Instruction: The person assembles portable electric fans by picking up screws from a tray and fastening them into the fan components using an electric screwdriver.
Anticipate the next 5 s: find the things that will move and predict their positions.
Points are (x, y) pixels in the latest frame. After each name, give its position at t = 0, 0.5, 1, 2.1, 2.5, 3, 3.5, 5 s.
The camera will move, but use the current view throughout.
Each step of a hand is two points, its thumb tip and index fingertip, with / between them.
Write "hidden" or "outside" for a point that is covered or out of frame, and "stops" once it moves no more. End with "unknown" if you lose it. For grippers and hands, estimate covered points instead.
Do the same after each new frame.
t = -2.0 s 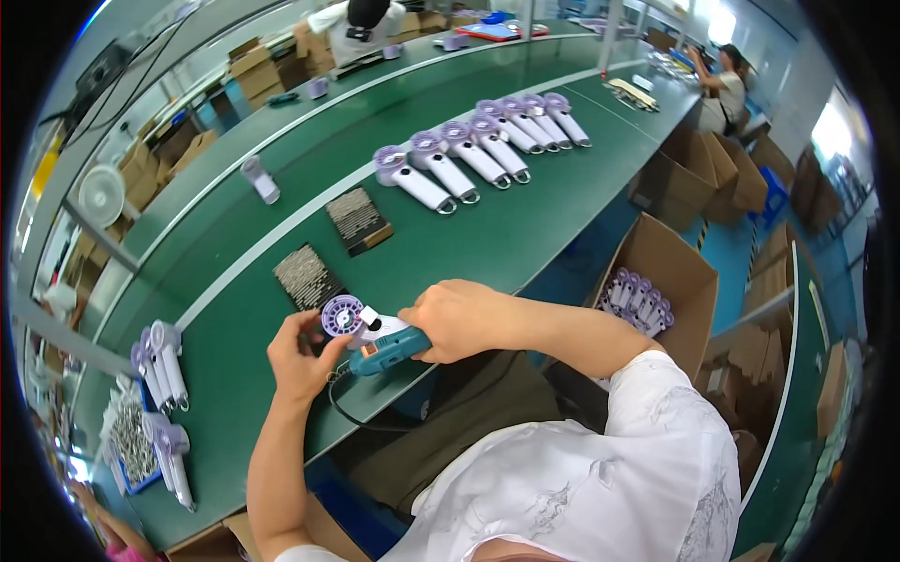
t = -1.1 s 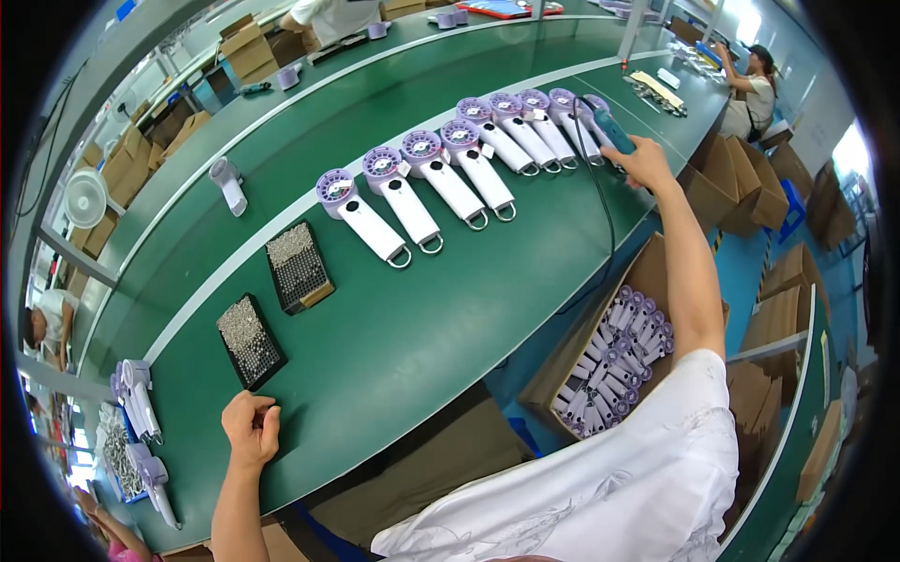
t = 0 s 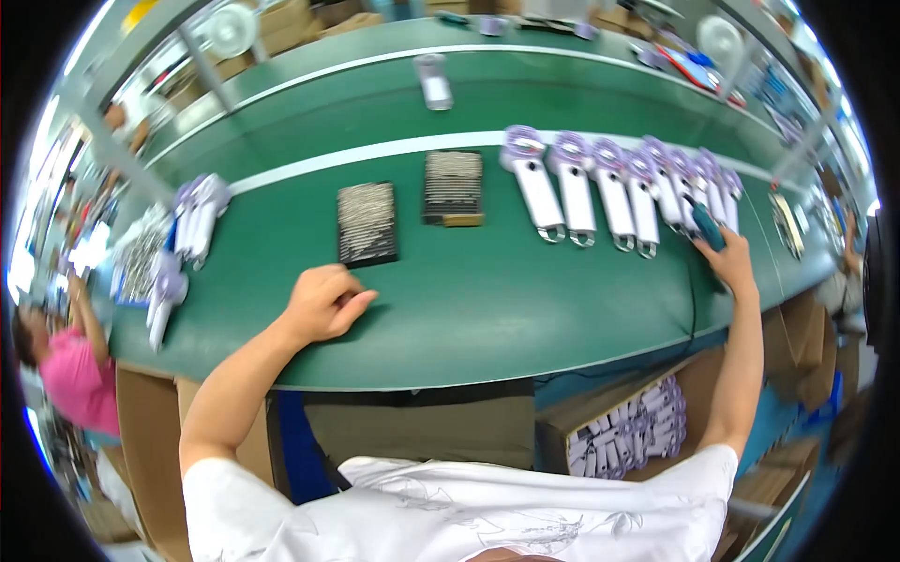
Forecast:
teal electric screwdriver: (709, 229) (740, 246) (498, 279) (343, 228) (386, 131) (421, 152) (420, 151) (314, 245)
white and purple handheld fan: (205, 219) (205, 219) (223, 199) (267, 230) (294, 243) (308, 249) stops
left hand: (374, 295)/(358, 295) (245, 220)/(232, 224) (241, 204)/(237, 211) (292, 236)/(311, 241) (322, 243)/(334, 260) (335, 255)/(343, 270) stops
right hand: (701, 244)/(713, 235) (715, 253)/(717, 239) (457, 313)/(435, 234) (308, 278)/(335, 245) (342, 126)/(350, 151) (384, 143)/(390, 150) (380, 146)/(387, 153) (297, 243)/(308, 227)

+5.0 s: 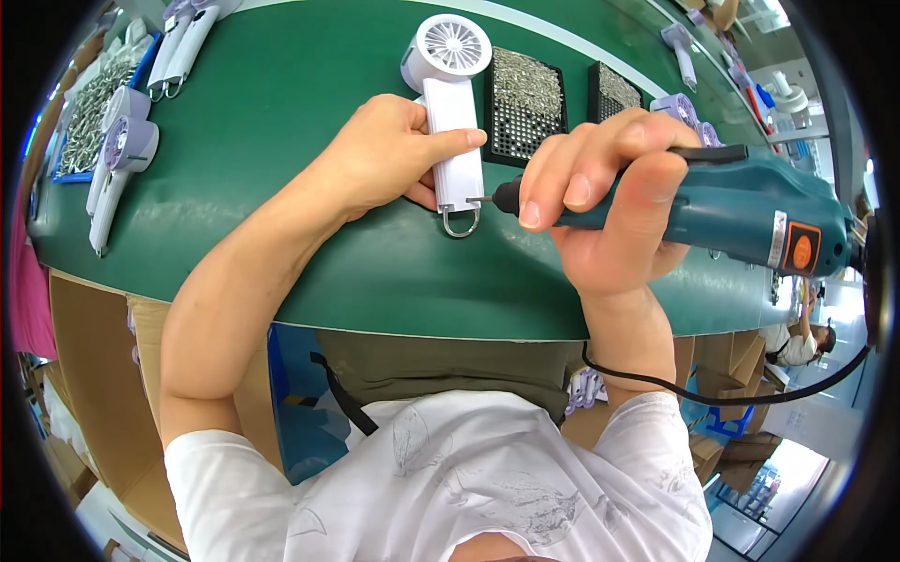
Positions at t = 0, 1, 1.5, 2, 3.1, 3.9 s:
teal electric screwdriver: (696, 204) (737, 230) (767, 199) (522, 107) (716, 113) (703, 109)
white and purple handheld fan: (453, 124) (452, 113) (421, 138) (459, 249) (517, 275) (518, 277)
left hand: (486, 137)/(459, 156) (488, 139)/(450, 154) (434, 191)/(384, 174) (451, 278)/(413, 253) (515, 254)/(503, 178) (514, 255)/(513, 175)
right hand: (631, 160)/(625, 131) (701, 202)/(678, 140) (721, 161)/(695, 134) (508, 161)/(517, 169) (667, 67)/(647, 63) (641, 66)/(633, 70)

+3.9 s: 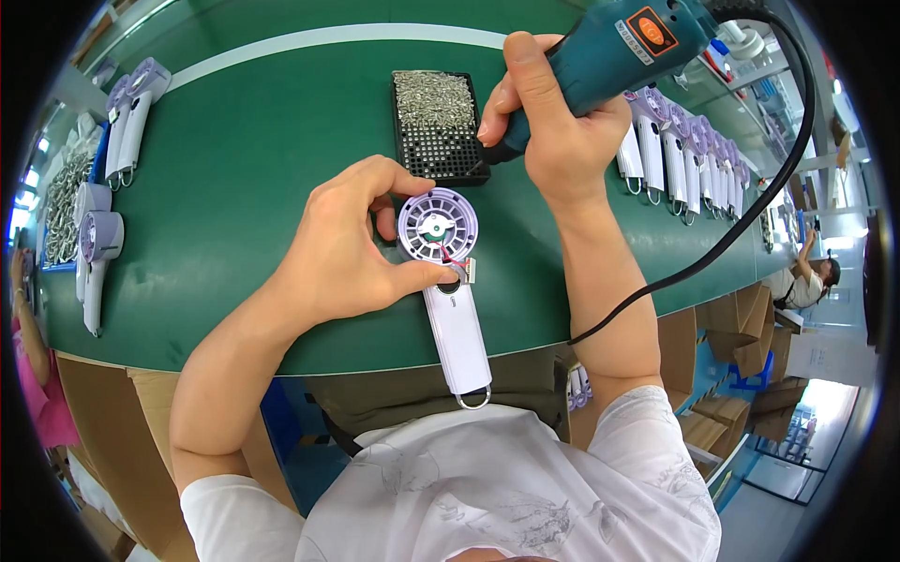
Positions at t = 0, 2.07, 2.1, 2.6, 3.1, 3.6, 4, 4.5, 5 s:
teal electric screwdriver: (598, 66) (721, 82) (714, 86) (669, 75) (649, 64) (702, 113) (707, 104) (670, 71) (654, 67)
right hand: (508, 44)/(507, 52) (672, 32)/(655, 32) (669, 35)/(652, 38) (638, 31)/(621, 49) (613, 26)/(603, 49) (703, 59)/(666, 46) (681, 50)/(659, 49) (636, 26)/(621, 53) (623, 24)/(611, 43)

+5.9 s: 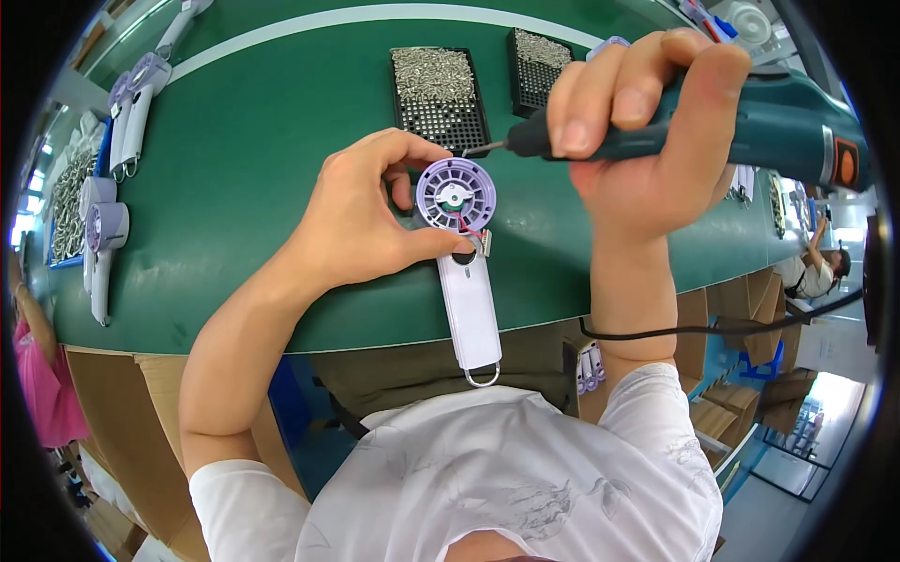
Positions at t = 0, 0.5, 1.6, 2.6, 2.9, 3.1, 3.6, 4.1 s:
teal electric screwdriver: (717, 129) (688, 129) (618, 35) (522, 18) (668, 43) (701, 94) (681, 84) (675, 76)
right hand: (754, 87)/(662, 29) (653, 90)/(584, 43) outside outside/(446, 14) outside (707, 45)/(613, 8) (624, 57)/(558, 38) (644, 14)/(585, 18)

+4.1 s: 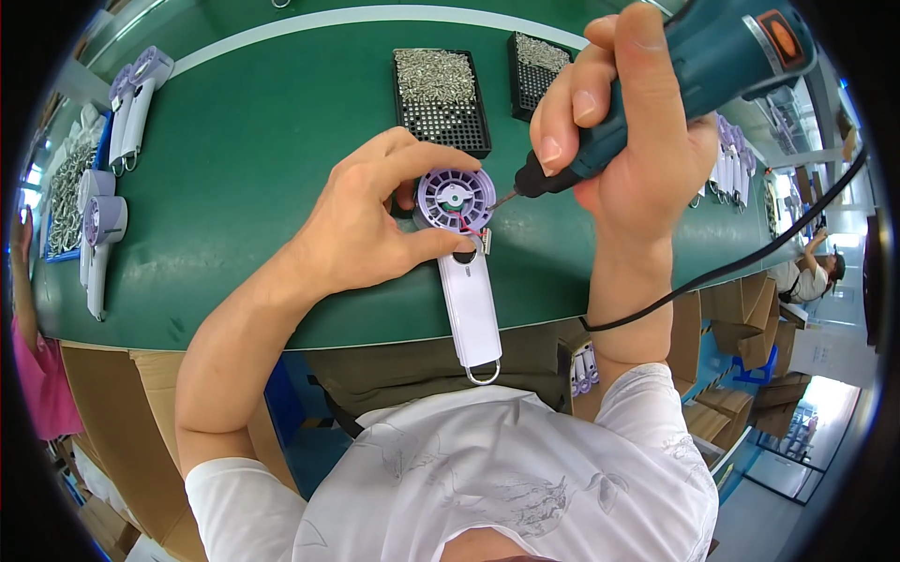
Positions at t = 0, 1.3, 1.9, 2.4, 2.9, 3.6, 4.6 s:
teal electric screwdriver: (675, 84) (569, 88) (469, 253) (758, 253) (748, 223) (788, 250) (589, 29)
white and purple handheld fan: (467, 270) (439, 264) (467, 200) (746, 251) (738, 226) hidden (754, 236)
white and purple handheld fan: hidden outside outside outside outside (273, 66) (363, 206)
left hand: (458, 245)/(465, 174) (435, 239)/(444, 206) (459, 211)/(438, 133) (345, 3)/outside outside (246, 116)/(303, 97) (376, 265)/(362, 268)
right hand: (647, 24)/(590, 26) (470, 215)/(464, 179) (501, 288)/(527, 254) (742, 272)/(748, 281) (742, 233)/(752, 247) (760, 228)/(757, 194) outside/(502, 1)

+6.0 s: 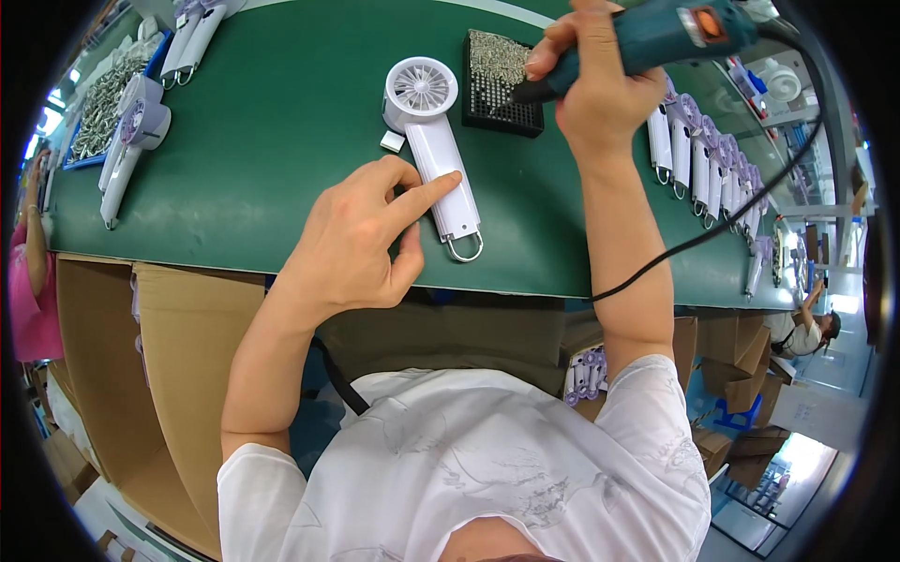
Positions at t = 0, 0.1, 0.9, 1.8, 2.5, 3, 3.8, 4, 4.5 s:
teal electric screwdriver: (640, 45) (661, 67) (649, 179) (716, 197) (482, 91) (460, 98) (700, 79) (691, 74) (663, 58)
white and purple handheld fan: (437, 155) (438, 154) (437, 155) (438, 148) (395, 214) (436, 231) (455, 205) (460, 204) (463, 200)
left hand: (401, 232)/(455, 180) (401, 230)/(455, 178) (402, 229)/(455, 182) (466, 216)/(451, 172) (361, 276)/(379, 264) (400, 236)/(386, 166) (428, 179)/(436, 104) (432, 182)/(453, 100) (447, 183)/(463, 106)
right hand: outside/(576, 6) (640, 10)/(607, 14) (581, 197)/(539, 154) (691, 212)/(625, 131) (447, 137)/(473, 152) (440, 149)/(466, 148) (678, 20)/(649, 37) (657, 16)/(632, 37) (617, 21)/(593, 25)

